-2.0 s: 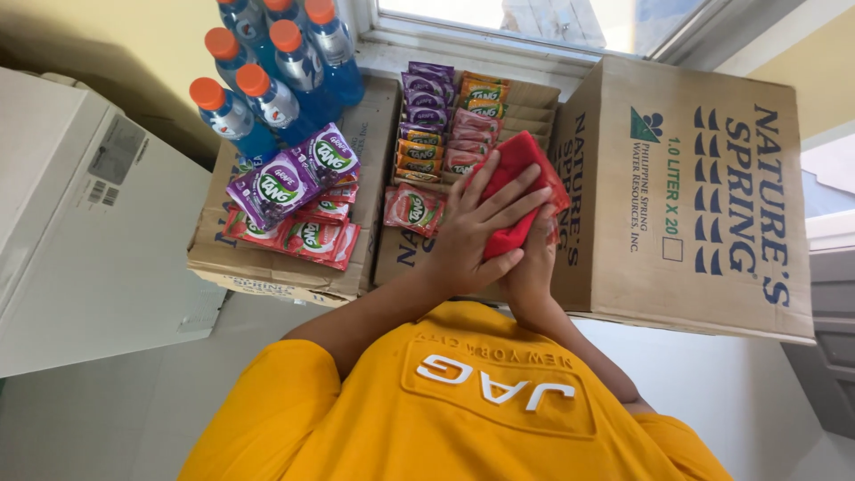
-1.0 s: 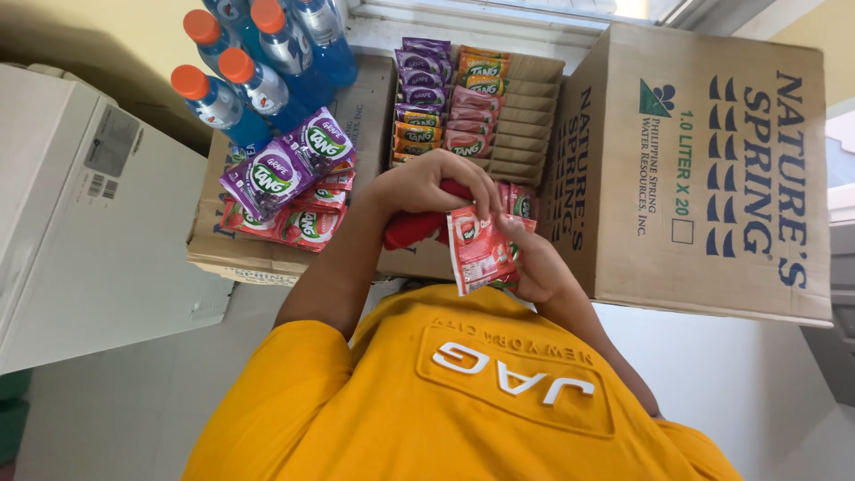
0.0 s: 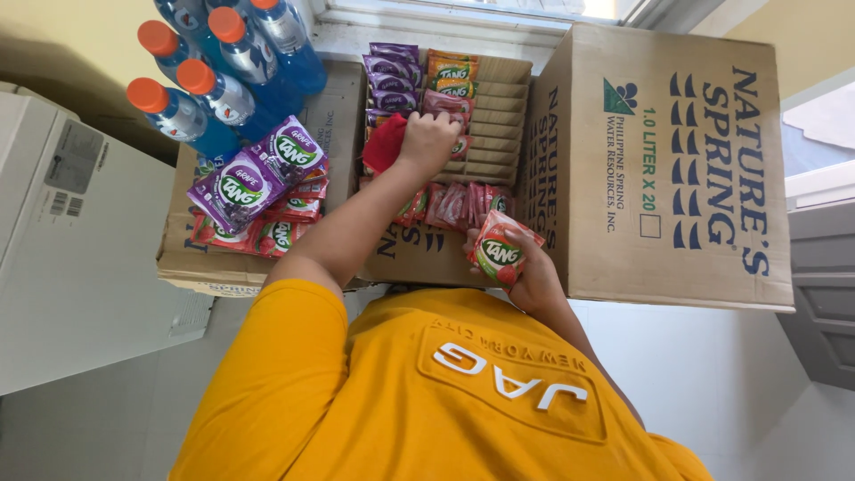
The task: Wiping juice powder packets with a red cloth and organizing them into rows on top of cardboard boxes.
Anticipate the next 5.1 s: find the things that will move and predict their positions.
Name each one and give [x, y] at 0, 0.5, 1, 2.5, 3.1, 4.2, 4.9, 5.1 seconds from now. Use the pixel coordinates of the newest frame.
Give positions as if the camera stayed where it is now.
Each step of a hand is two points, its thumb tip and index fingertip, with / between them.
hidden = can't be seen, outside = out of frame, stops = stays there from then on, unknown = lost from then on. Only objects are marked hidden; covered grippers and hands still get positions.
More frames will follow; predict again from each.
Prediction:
red cloth: [385, 143] [381, 149] [385, 154] outside outside outside outside outside
red Tang juice packet: [454, 144] [453, 148] [453, 148] [650, 292] hidden hidden hidden hidden
red Tang juice packet: [504, 249] [503, 249] [503, 249] hidden hidden outside outside outside
left hand: [448, 131]/[449, 131] [440, 139]/[442, 145] [443, 146]/[445, 153] outside outside outside outside outside
right hand: [509, 226]/[488, 227] [507, 227]/[487, 225] [507, 228]/[488, 228] outside outside outside outside outside

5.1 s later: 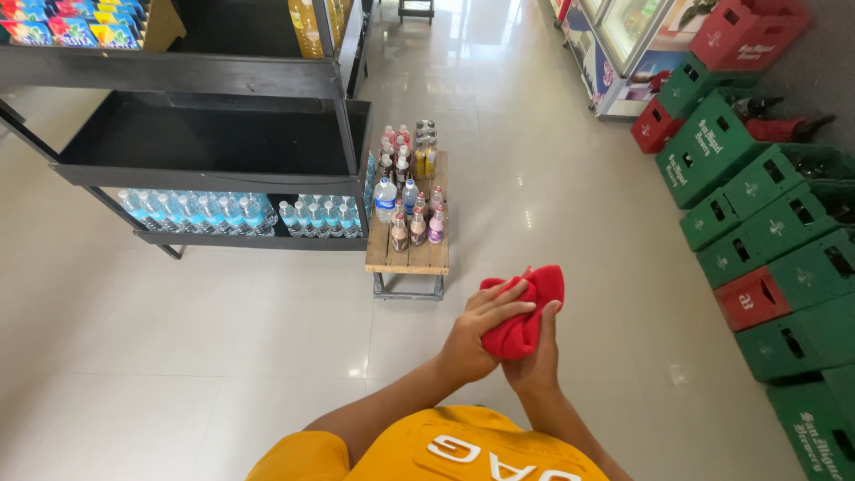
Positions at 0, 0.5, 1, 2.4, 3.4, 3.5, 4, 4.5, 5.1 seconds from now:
red cloth: [522, 313] [526, 331] [503, 286] [436, 247] [428, 293] [421, 305] outside outside outside
red Tang juice packet: [516, 302] [532, 290] [540, 286] [473, 263] hidden hidden [312, 416] outside outside
left hand: [519, 342]/[532, 311] [528, 340]/[543, 327] [523, 330]/[514, 277] [457, 230]/[445, 229] [446, 323]/[441, 278] [437, 336]/[428, 295] outside outside outside
right hand: [559, 307]/[524, 283] [575, 289]/[525, 276] [562, 274]/[542, 267] [487, 266]/[483, 250] [435, 266]/[423, 274] [415, 273]/[407, 283] [266, 389]/[284, 401] outside outside

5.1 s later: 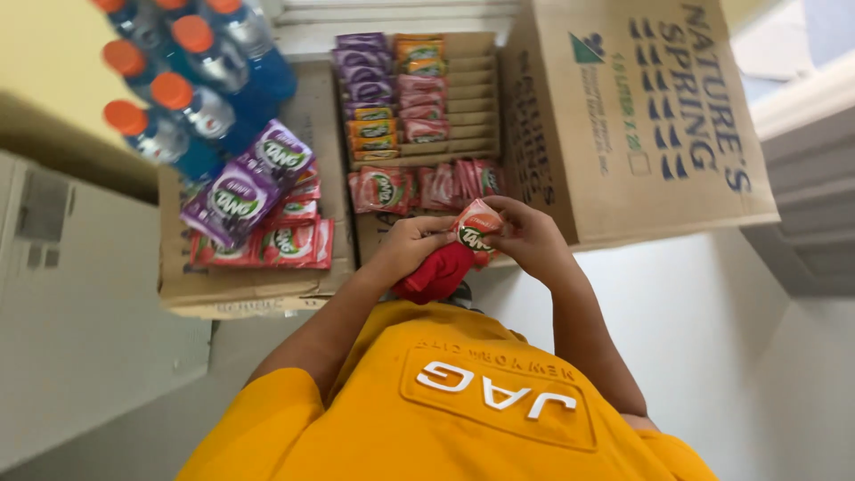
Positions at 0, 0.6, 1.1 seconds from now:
red cloth: [436, 273] [415, 254] [402, 250]
red Tang juice packet: [477, 228] [452, 150] [450, 159]
left hand: [456, 238]/[459, 223] [422, 218]/[421, 212] [405, 214]/[409, 212]
right hand: [478, 242]/[482, 201] [467, 141]/[452, 144] [460, 154]/[448, 152]

